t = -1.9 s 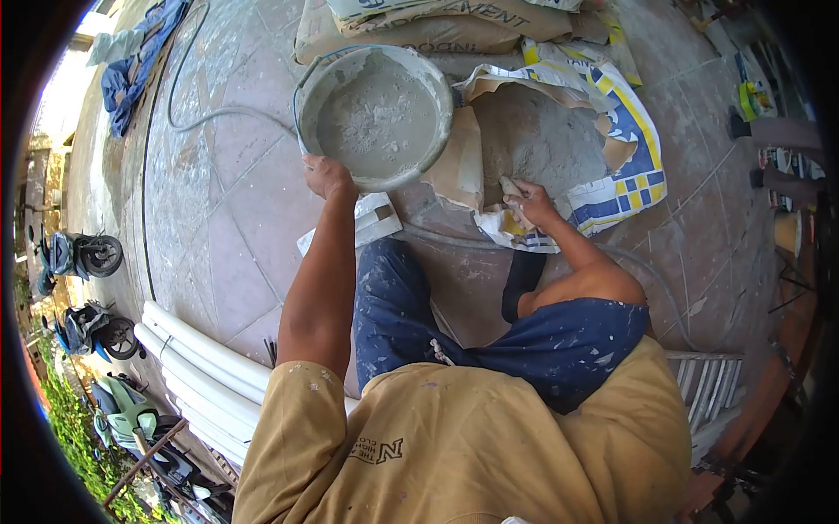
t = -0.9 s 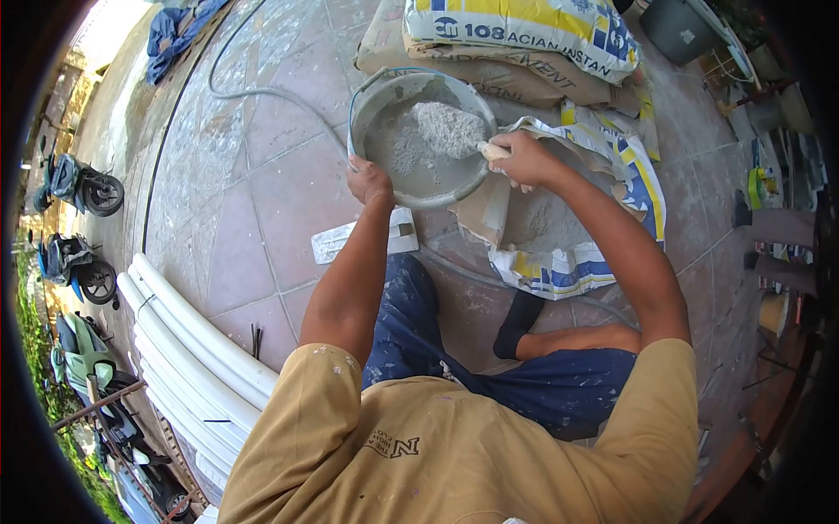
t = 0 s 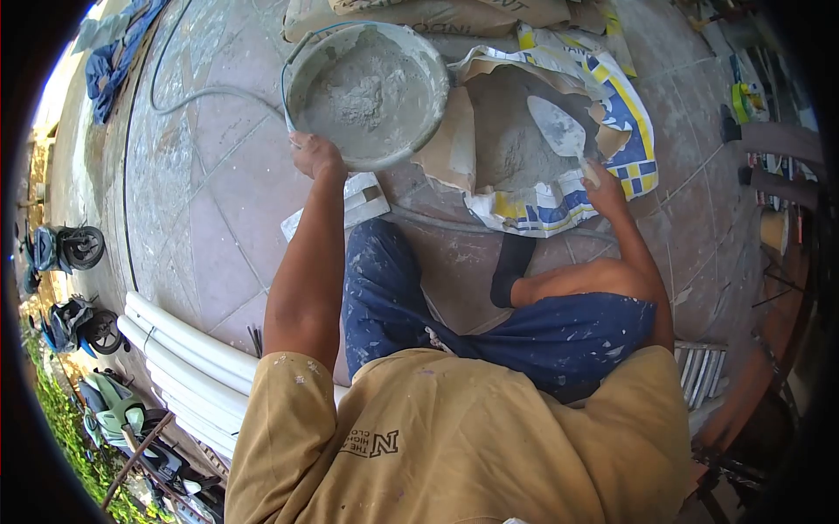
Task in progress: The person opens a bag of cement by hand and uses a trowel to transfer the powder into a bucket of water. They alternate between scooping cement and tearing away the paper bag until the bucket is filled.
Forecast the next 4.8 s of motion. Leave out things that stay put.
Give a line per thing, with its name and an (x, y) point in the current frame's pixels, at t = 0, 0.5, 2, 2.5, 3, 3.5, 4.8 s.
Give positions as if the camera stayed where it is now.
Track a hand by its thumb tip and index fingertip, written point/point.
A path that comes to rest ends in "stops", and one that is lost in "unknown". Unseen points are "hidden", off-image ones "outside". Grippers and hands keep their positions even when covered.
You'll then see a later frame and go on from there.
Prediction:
pointed trowel with wooden handle: (568, 139) (503, 178) (378, 68) (554, 108) (519, 128) (502, 144) (398, 112)
right hand: (584, 179)/(590, 160) (514, 199)/(515, 181) (432, 90)/(415, 70) (584, 163)/(586, 138) (520, 150)/(523, 134) (513, 177)/(516, 163) (471, 116)/(442, 100)

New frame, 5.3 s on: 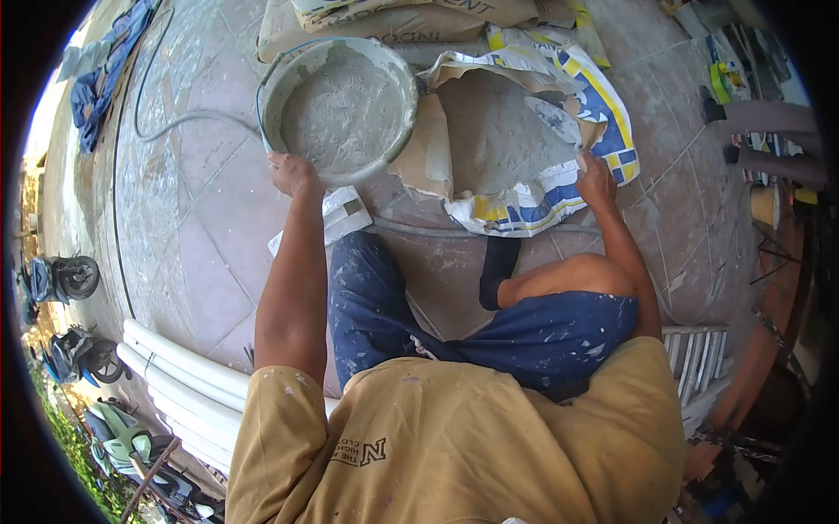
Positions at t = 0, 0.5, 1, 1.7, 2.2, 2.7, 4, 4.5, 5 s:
pointed trowel with wooden handle: (564, 130) (579, 143) (662, 132) (624, 31) (678, 29) (670, 26) (555, 123) (517, 114) (479, 99)
torn white, blue and yellow cement bag: (514, 135) (514, 135) (507, 135) (512, 110) (512, 119) (509, 120) (519, 136) stops
left hand: (269, 154)/(284, 154) (264, 175)/(277, 165) (472, 212)/(462, 226) (505, 167)/(510, 176) (498, 203)/(507, 205) (480, 198)/(490, 198) (260, 151)/(275, 149) (269, 151)/(279, 154) (266, 152)/(274, 157)
right hand: (582, 172)/(584, 147) (580, 196)/(594, 181) (615, 158)/(625, 155) (597, 45)/(607, 43) (627, 48)/(637, 50) (620, 47)/(631, 46) (548, 152)/(556, 149) (529, 142)/(527, 145) (519, 136)/(518, 133)

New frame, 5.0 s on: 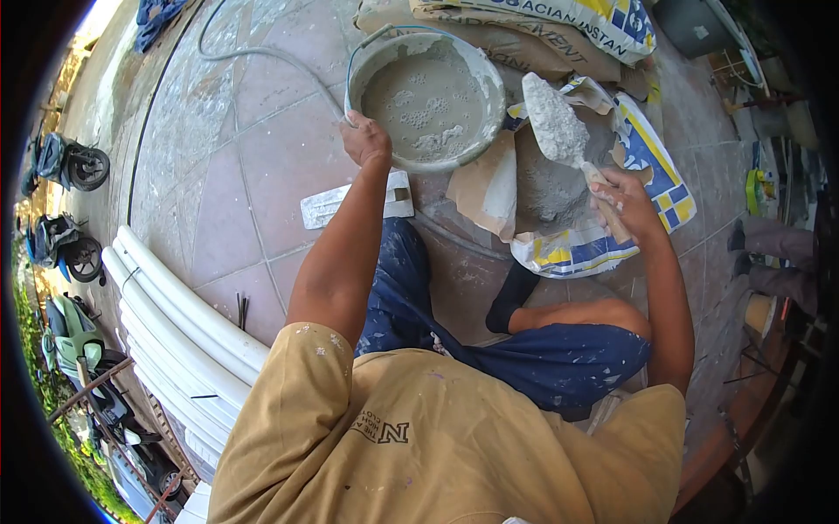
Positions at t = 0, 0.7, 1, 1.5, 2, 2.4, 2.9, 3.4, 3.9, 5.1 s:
pointed trowel with wooden handle: (568, 141) (462, 75) (595, 110) (561, 176) (579, 163) (521, 125) (435, 119) (588, 149) (546, 191) (445, 104)
right hand: (592, 185)/(588, 182) (508, 118)/(500, 95) (613, 165)/(620, 140) (556, 199)/(563, 189) (594, 200)/(594, 192) (564, 160)/(555, 148) (482, 150)/(472, 127) (608, 201)/(615, 182) (549, 208)/(552, 198) (488, 121)/(480, 102)

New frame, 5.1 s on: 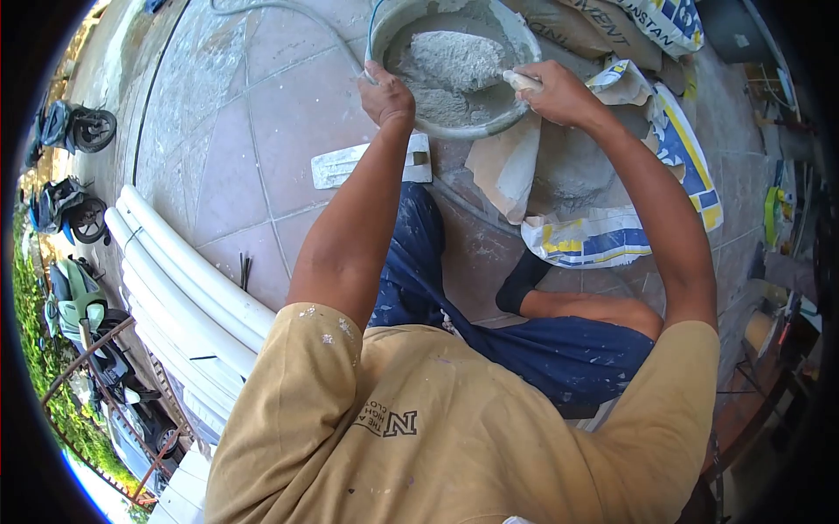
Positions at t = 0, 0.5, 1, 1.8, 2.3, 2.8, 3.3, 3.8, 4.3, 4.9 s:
pointed trowel with wooden handle: (478, 67) (625, 78) (636, 150) (568, 163) (610, 166) (502, 62) (504, 55) (618, 191) (556, 197) (597, 188)
right hand: (524, 90)/(517, 69) (635, 123)/(636, 90) (625, 182)/(635, 170) (581, 198)/(580, 180) (645, 219)/(641, 194) (542, 77)/(534, 74) (559, 69)/(543, 66) (618, 230)/(630, 214) (564, 220)/(568, 204) (621, 237)/(624, 217)

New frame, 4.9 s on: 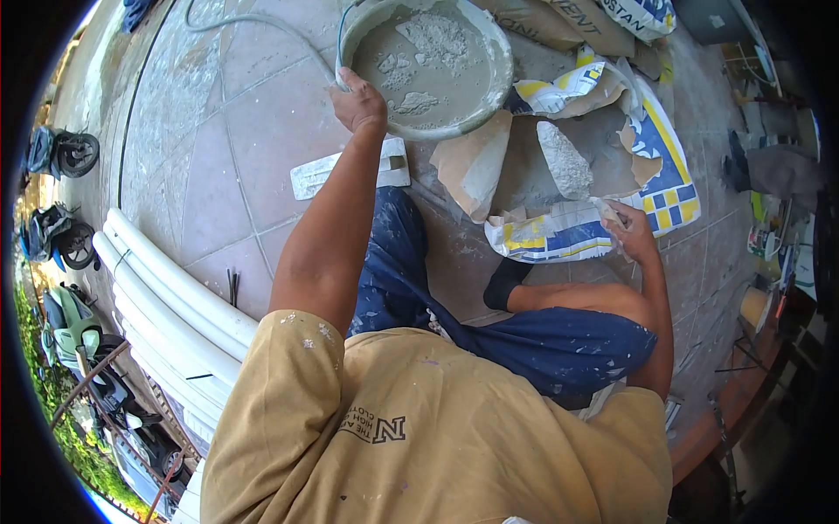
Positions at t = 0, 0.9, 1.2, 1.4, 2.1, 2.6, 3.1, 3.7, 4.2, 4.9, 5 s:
pointed trowel with wooden handle: (575, 178) (454, 60) (436, 57) (435, 45) (606, 172) (546, 160) (551, 159) (550, 108) (484, 59) (604, 183) (602, 179)
right hand: (603, 225)/(605, 204) (494, 89)/(490, 71) (484, 88)/(479, 66) (486, 88)/(475, 63) (626, 222)/(631, 203) (545, 186)/(553, 171) (572, 195)/(571, 182) (591, 164)/(586, 142) (522, 77)/(518, 86) (601, 220)/(605, 215) (592, 214)/(598, 210)

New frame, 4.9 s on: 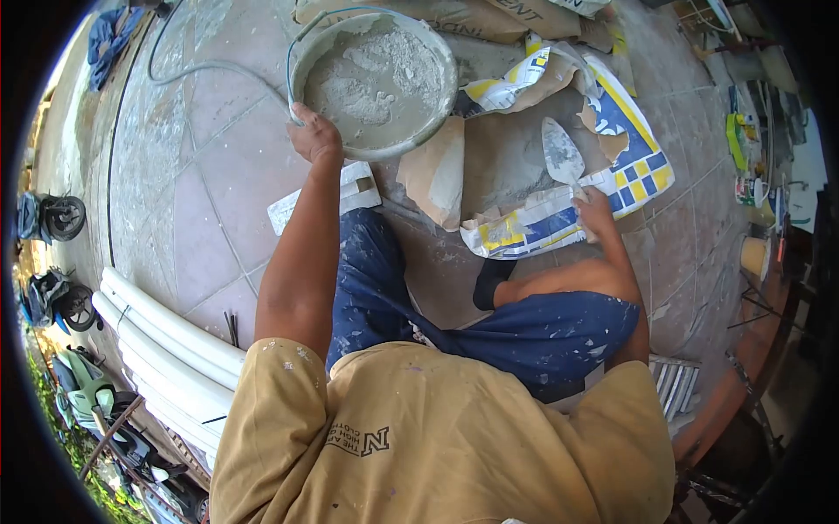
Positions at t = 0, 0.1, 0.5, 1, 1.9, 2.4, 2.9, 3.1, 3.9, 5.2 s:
pointed trowel with wooden handle: (568, 165) (566, 162) (569, 160) (568, 165) (512, 168) (542, 124) (373, 107) (367, 95) (576, 136) (526, 137)
torn white, blue and yellow cement bag: (537, 153) (537, 153) (536, 150) (548, 140) (535, 149) (517, 163) stops
left hand: (298, 103)/(297, 121) (294, 113)/(287, 120) (469, 188)/(450, 194) (508, 146)/(494, 165) (488, 202)/(488, 207) (366, 170)/(378, 185) (281, 132)/(317, 136) (281, 128)/(317, 135) (287, 120)/(314, 136) (288, 121)/(318, 134)
right hand: (570, 202)/(575, 196) (562, 198)/(568, 193) (560, 191)/(572, 183) (560, 197)/(573, 189) (533, 199)/(531, 187) (589, 164)/(582, 147) (433, 115)/(413, 97) (443, 116)/(420, 94) (568, 174)/(578, 157) (579, 181)/(570, 157)

